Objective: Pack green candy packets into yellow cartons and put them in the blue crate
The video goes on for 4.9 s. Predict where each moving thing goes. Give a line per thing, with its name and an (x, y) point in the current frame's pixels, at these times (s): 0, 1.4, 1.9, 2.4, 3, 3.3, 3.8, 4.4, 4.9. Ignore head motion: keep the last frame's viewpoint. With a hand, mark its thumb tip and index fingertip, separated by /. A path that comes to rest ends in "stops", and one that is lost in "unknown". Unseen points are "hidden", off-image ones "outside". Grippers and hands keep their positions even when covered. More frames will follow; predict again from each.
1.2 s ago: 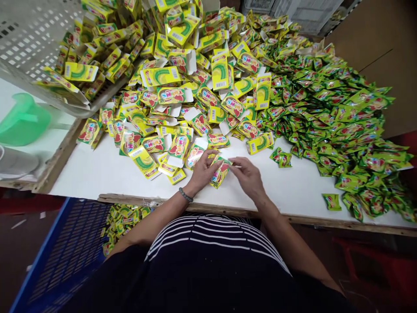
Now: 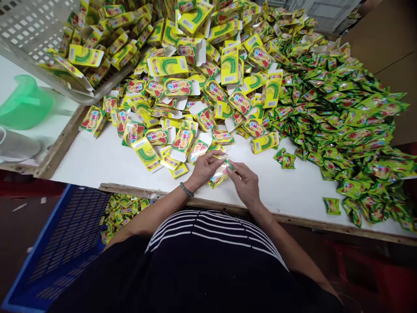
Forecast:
yellow watermelon-print carton: (220, 174) (221, 192) stops
yellow watermelon-print carton: (265, 143) (223, 163) (221, 167) stops
green candy packet: hidden (272, 142) (272, 142) (272, 142) (272, 142) (272, 142) (272, 142) (261, 147) (242, 160)
right hand: (230, 168)/(226, 161) (244, 135)/(237, 129) (249, 155)/(248, 147) (248, 162)/(244, 158) (251, 160)/(239, 157) (243, 158)/(239, 157) (232, 155)/(233, 157) (261, 146)/(267, 148) (240, 155)/(239, 156)

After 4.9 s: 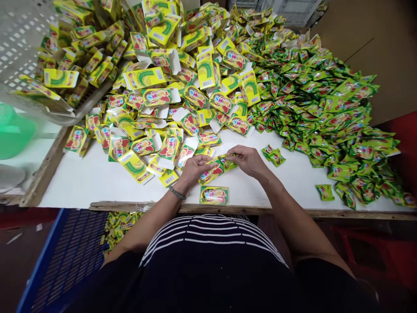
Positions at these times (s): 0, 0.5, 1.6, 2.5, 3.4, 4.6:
yellow watermelon-print carton: (212, 171) (211, 171) (210, 171) (212, 170) (209, 176) (211, 197)
left hand: (217, 166)/(211, 162) (216, 164)/(211, 159) (214, 164)/(209, 155) (215, 166)/(214, 157) (215, 167)/(213, 162) (204, 149)/(199, 149)
right hand: (226, 157)/(226, 158) (223, 154)/(225, 148) (216, 163)/(214, 155) (219, 160)/(216, 159) (218, 166)/(213, 165) (196, 136)/(191, 131)

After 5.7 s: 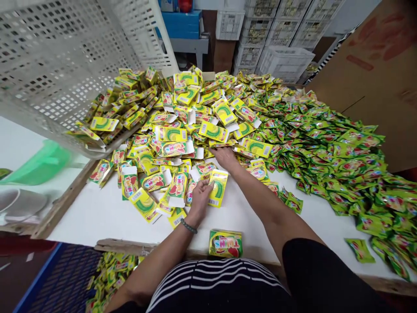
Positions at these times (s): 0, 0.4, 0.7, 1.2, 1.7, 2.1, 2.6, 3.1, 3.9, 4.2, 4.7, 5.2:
yellow watermelon-print carton: (217, 188) (215, 187) (220, 193) (234, 205) (229, 197) (232, 199) (235, 208) (240, 205) (237, 206) (234, 207) (234, 210) (233, 211)
yellow candy packet: hidden (223, 153) (249, 207) (262, 213) (251, 193) (257, 190) (248, 196) (250, 197) (247, 199) hidden hidden hidden
green candy packet: (284, 197) (284, 197) (284, 197) (284, 197) (284, 197) (284, 197) (284, 197) (278, 196) (268, 194) (251, 192) (244, 194) (242, 198)
left hand: (216, 182)/(212, 183) (214, 182)/(211, 182) (221, 187)/(216, 187) (236, 200)/(231, 198) (235, 189)/(235, 194) (242, 208)/(234, 199) (244, 208)/(240, 208) (245, 203)/(242, 198) (243, 206)/(240, 201) (242, 206)/(240, 201) (245, 210)/(243, 201) (245, 213)/(242, 202)
right hand: (217, 154)/(208, 149) (230, 149)/(224, 148) (255, 201)/(252, 198) (264, 203)/(266, 207) (247, 194)/(251, 187) (253, 188)/(256, 182) (244, 196)/(246, 199) (275, 191)/(274, 190) (262, 201)/(271, 196) (249, 197)/(251, 199) (244, 193)/(243, 195) (241, 196)/(241, 201)

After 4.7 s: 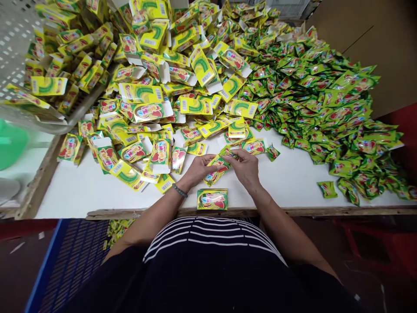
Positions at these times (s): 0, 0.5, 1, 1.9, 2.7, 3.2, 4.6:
yellow watermelon-print carton: (216, 170) (215, 172) (214, 172) (215, 170) (216, 175) (208, 187) (203, 200)
yellow watermelon-print carton: (254, 147) (254, 147) (254, 147) (254, 147) (254, 147) (254, 147) (215, 165)
left hand: (226, 169)/(225, 161) (225, 171)/(224, 162) (224, 169)/(222, 161) (223, 162)/(212, 153) (223, 164)/(221, 155) (223, 177)/(220, 173) (219, 162)/(216, 160)
right hand: (225, 153)/(225, 156) (223, 157)/(224, 162) (220, 160)/(217, 168) (221, 160)/(219, 159) (221, 165)/(217, 157) (239, 164)/(233, 152) unknown

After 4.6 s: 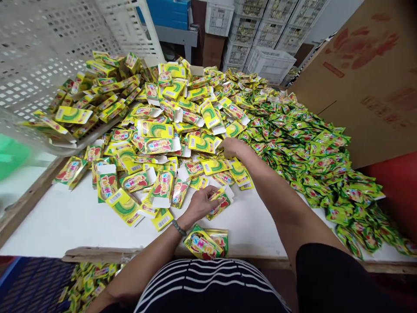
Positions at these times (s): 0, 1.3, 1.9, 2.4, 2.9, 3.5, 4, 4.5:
green candy packet: (276, 195) (276, 195) (276, 195) (276, 195) (274, 193) (238, 199) (233, 195) (229, 194)
yellow candy packet: hidden (259, 189) (244, 194) (235, 199) (231, 197) hidden hidden hidden

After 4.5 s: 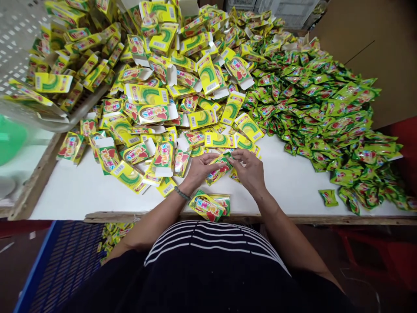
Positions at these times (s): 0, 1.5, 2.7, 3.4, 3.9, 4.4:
left hand: (226, 165)/(220, 158) (225, 164)/(214, 154) (224, 163)/(225, 154) (223, 160)/(222, 152) (225, 161)/(226, 153) (227, 166)/(229, 163)
right hand: (228, 158)/(230, 155) (224, 163)/(223, 159) (229, 166)/(227, 163) (228, 169)/(226, 163) (234, 169)/(235, 163) (232, 175)/(228, 178)

